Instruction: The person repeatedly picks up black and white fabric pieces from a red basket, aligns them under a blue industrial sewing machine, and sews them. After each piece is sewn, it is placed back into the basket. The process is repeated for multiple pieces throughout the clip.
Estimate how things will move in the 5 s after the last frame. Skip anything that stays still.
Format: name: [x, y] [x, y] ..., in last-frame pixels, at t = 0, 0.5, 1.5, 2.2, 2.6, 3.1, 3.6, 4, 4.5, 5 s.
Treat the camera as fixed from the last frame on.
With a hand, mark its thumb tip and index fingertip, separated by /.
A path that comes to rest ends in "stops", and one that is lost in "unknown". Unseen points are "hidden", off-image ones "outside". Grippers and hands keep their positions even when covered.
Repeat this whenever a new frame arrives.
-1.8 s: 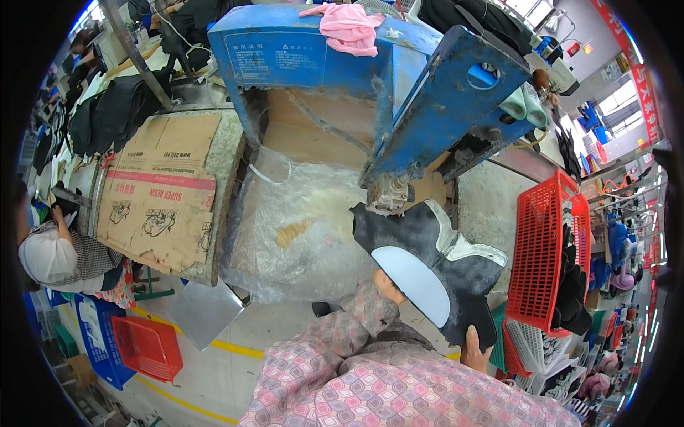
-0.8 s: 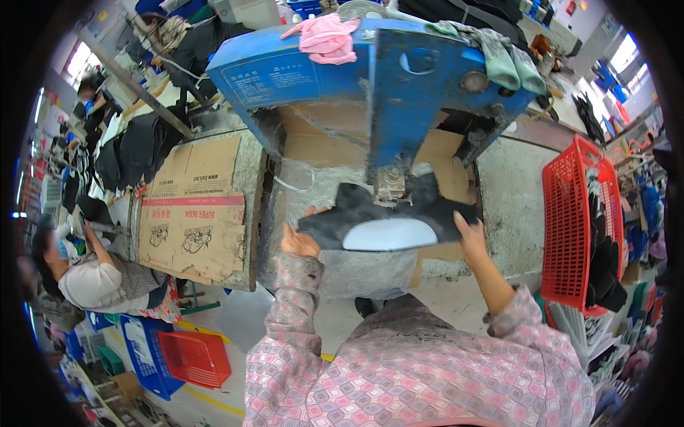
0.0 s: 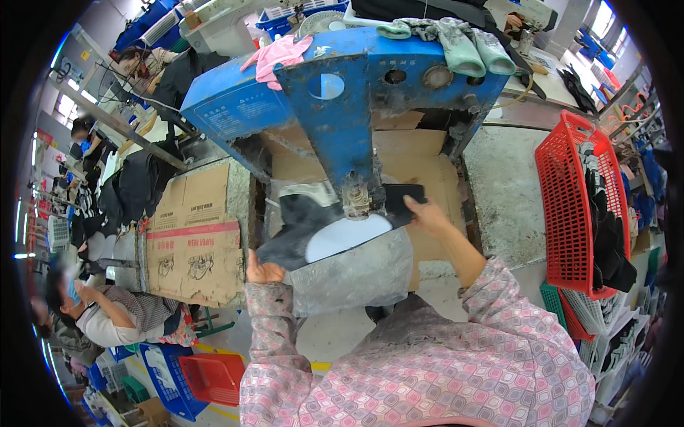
black shoe upper with white half-oval patch: [333, 224] [388, 196] [337, 273] [319, 287] [317, 308] [313, 284] [319, 288] [326, 280] [324, 259] [340, 245]
left hand: [251, 248]/[277, 241] [300, 208]/[325, 208] [303, 334]/[303, 336] [298, 339]/[299, 340] [291, 362]/[293, 362] [293, 333]/[296, 339] [296, 342]/[298, 347] [306, 335]/[304, 344] [314, 317]/[318, 315] [321, 300]/[318, 307]
right hand: [403, 197]/[414, 196] [445, 175]/[454, 176] [371, 257]/[361, 257] [360, 270]/[346, 267] [354, 294]/[342, 285] [353, 272]/[340, 265] [356, 281]/[343, 269] [369, 267]/[352, 264] [379, 263]/[356, 261] [402, 258]/[377, 255]

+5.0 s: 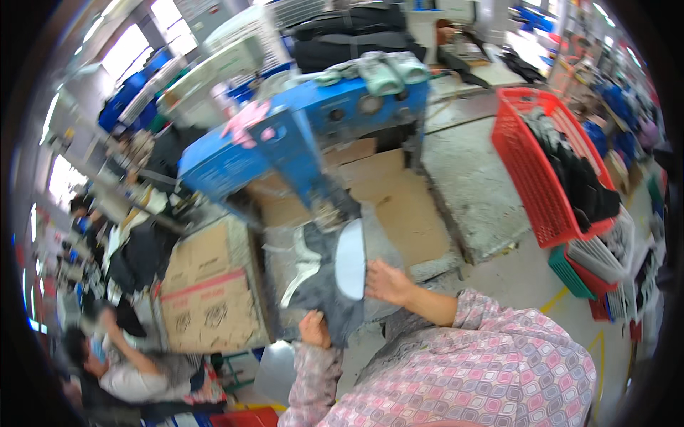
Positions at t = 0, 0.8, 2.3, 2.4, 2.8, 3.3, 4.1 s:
black shoe upper with white half-oval patch: [329, 269] [555, 250] [592, 208] [590, 207] [593, 204] [589, 221] [596, 391]
red plastic basket of fabric pieces: [554, 168] [554, 168] [554, 168] [554, 168] [554, 168] [552, 182] [560, 326]
left hand: [321, 317]/[320, 323] [530, 291]/[532, 296] [606, 217]/[608, 217] [605, 217]/[606, 217] [600, 245]/[603, 242] [563, 262]/[559, 252] [579, 412]/[574, 407]
right hand: [381, 263]/[360, 267] [593, 302]/[578, 277] [635, 199]/[627, 196] [635, 196]/[627, 193] [611, 175]/[603, 169] [578, 127]/[574, 120] [559, 250]/[559, 246]

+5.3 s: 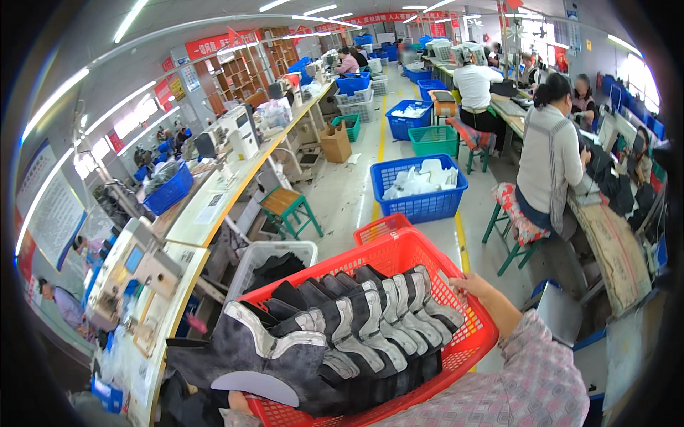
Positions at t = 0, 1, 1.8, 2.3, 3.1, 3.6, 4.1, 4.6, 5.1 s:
black shoe upper with white half-oval patch: [256, 361] [288, 163] [314, 115] [334, 96] [347, 81] [375, 71] [389, 69] [397, 73] [396, 82]
red plastic basket of fabric pieces: [363, 333] [336, 164] [353, 121] [361, 104] [370, 90] [391, 83] [406, 82] [414, 85] [414, 91]
left hand: [259, 353]/[272, 354] [269, 172]/[274, 175] [303, 121]/[306, 124] [323, 101]/[325, 103] [350, 81]/[353, 84] [380, 72]/[381, 75] [395, 71]/[396, 75] [398, 73]/[399, 77] [388, 79]/[389, 83]
right hand: [451, 282]/[454, 288] [393, 153]/[395, 159] [389, 115]/[390, 119] [394, 99]/[394, 101] [391, 87]/[391, 90] [409, 81]/[408, 83] [423, 78]/[422, 80] [433, 80]/[433, 82] [433, 89]/[434, 90]

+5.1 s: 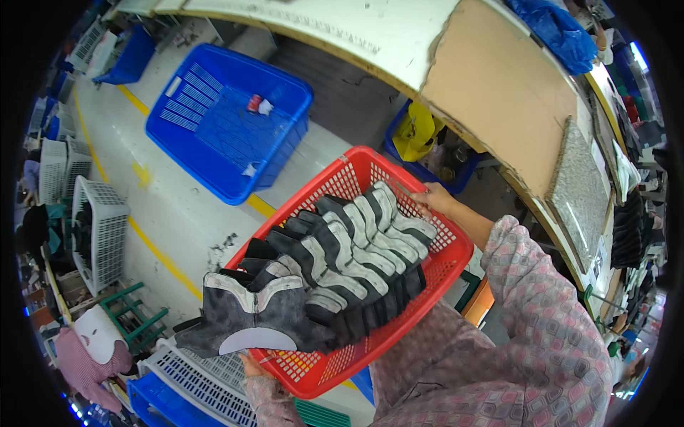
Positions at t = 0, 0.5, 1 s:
black shoe upper with white half-oval patch: [254, 320] [273, 317] [277, 315]
red plastic basket of fabric pieces: [344, 269] [345, 256] [348, 252]
left hand: [238, 353]/[250, 343] [260, 345]/[273, 336] [286, 345]/[268, 332]
right hand: [415, 201]/[419, 204] [408, 194]/[411, 190] [400, 247]/[404, 237]

